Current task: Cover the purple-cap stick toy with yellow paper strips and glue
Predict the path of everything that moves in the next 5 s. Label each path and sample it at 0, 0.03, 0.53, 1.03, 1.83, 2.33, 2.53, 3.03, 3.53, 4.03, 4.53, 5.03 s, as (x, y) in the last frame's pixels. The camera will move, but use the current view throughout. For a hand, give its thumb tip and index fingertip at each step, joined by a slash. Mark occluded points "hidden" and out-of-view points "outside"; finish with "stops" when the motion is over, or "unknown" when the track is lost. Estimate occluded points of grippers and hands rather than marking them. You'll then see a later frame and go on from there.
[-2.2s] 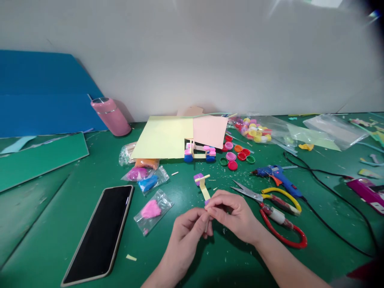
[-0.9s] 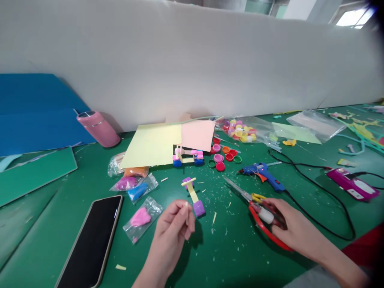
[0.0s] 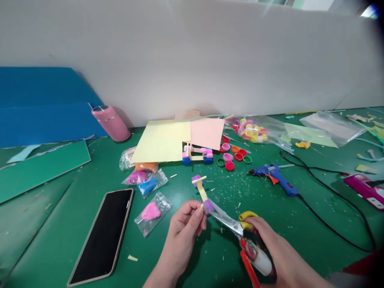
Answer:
red and yellow handled scissors: (245, 238) (245, 239) (243, 244) (244, 247) (246, 249) (243, 252) (242, 252) (244, 256) (245, 253) (244, 248) stops
short wooden stick piece: (203, 206) (203, 207) (211, 215) (214, 218) (212, 216) hidden hidden hidden (217, 223) stops
left hand: (201, 209)/(206, 213) (203, 210)/(206, 213) (211, 217)/(213, 218) (213, 221)/(217, 225) (202, 217)/(204, 224) (210, 223)/(216, 231) (211, 224)/(217, 230) (214, 229)/(220, 236) (213, 228)/(216, 239) (216, 225)/(220, 233) (214, 223)/(217, 230) (213, 224)/(216, 234)
right hand: (256, 280)/(244, 220) (256, 281)/(244, 220) (255, 283)/(240, 223) (252, 276)/(239, 236) (248, 275)/(239, 246) (241, 281)/(233, 239) (234, 279)/(230, 236) (250, 280)/(238, 243) (247, 275)/(237, 239) (248, 270)/(239, 237) (255, 273)/(240, 240) (252, 270)/(241, 246)

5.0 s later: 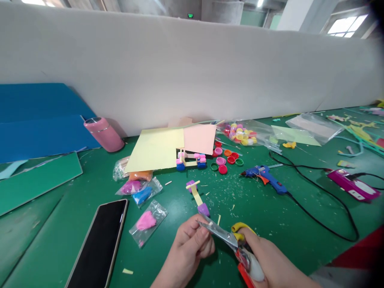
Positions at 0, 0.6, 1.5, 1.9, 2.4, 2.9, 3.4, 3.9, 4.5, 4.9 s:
red and yellow handled scissors: (239, 250) (242, 252) (239, 248) (239, 244) (236, 241) (237, 242) (236, 244) (237, 242) (235, 246) (236, 248)
right hand: (247, 270)/(236, 247) (246, 271)/(237, 245) (240, 264)/(238, 244) (240, 256)/(240, 246) (235, 252)/(237, 243) (238, 255)/(240, 246) (236, 259)/(237, 246) (235, 261)/(237, 243) (233, 267)/(231, 247) (236, 263)/(234, 251)

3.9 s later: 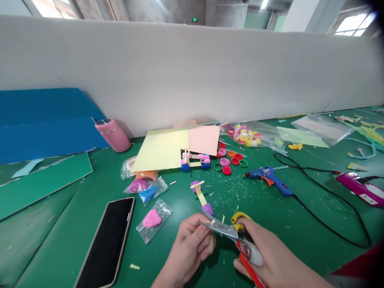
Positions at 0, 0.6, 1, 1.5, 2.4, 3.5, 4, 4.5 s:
red and yellow handled scissors: (241, 242) (239, 246) (240, 248) (241, 245) (238, 238) (239, 243) (239, 252) (241, 249)
right hand: (239, 260)/(240, 243) (237, 265)/(235, 246) (240, 262)/(238, 251) (241, 261)/(242, 249) (238, 256)/(241, 242) (241, 256)/(240, 243) (240, 281)/(238, 258) unknown

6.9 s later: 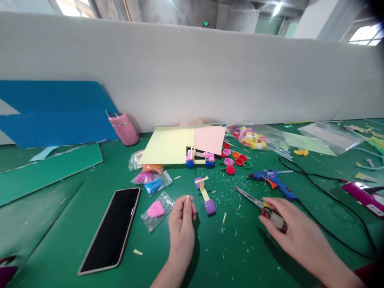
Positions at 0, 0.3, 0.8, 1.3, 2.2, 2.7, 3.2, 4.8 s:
short wooden stick piece: (188, 198) (188, 198) (195, 201) (198, 209) (203, 222) stops
yellow paper sheet: (169, 145) (169, 145) (169, 145) (169, 145) (169, 145) (173, 136) hidden (156, 148)
left hand: (190, 199)/(195, 201) (191, 200)/(195, 204) (197, 202)/(200, 208) (202, 212)/(203, 225) (170, 166)/(168, 160) (175, 152)/(174, 147) unknown
right hand: (261, 217)/(261, 202) (208, 218)/(206, 202) (208, 222)/(206, 211) (217, 217)/(210, 204) (217, 208)/(212, 201) (217, 207)/(211, 199) (216, 208)/(210, 200) (222, 205)/(216, 196)

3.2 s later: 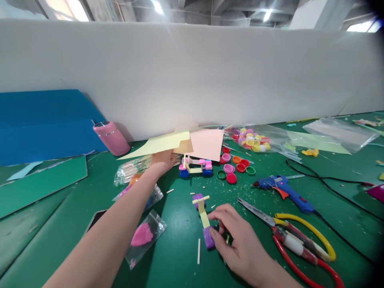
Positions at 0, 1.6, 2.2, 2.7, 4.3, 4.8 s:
clear green-printed chopstick wrapper: hidden (143, 147) (249, 250) (243, 271) (235, 259) (234, 255)
wooden chopstick: hidden hidden (248, 250) (254, 237) (253, 225) (249, 223)
wooden chopstick: hidden hidden (251, 252) (257, 240) (255, 229) (252, 227)
right hand: (215, 233)/(207, 222) (221, 230)/(213, 218) (262, 217)/(250, 235) (256, 237)/(243, 267) (259, 211)/(245, 227) (252, 212)/(241, 227)

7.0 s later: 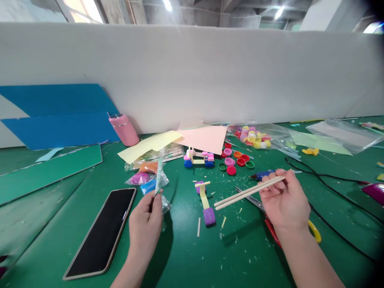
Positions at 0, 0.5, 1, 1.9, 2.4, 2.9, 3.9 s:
short wooden stick piece: (199, 227) (199, 227) (199, 227) (199, 227) (199, 227) (202, 219) (209, 201)
wooden chopstick: (250, 190) (247, 193) (231, 214) (182, 195) stops
wooden chopstick: (251, 193) (249, 197) (233, 217) (222, 221) (171, 210) (153, 207) (189, 227)
right hand: (288, 170)/(282, 177) (285, 169)/(279, 178) (254, 184)/(243, 192) (253, 180)/(246, 192) (228, 200)/(217, 198) (196, 231)/(199, 236) (208, 190)/(208, 194)

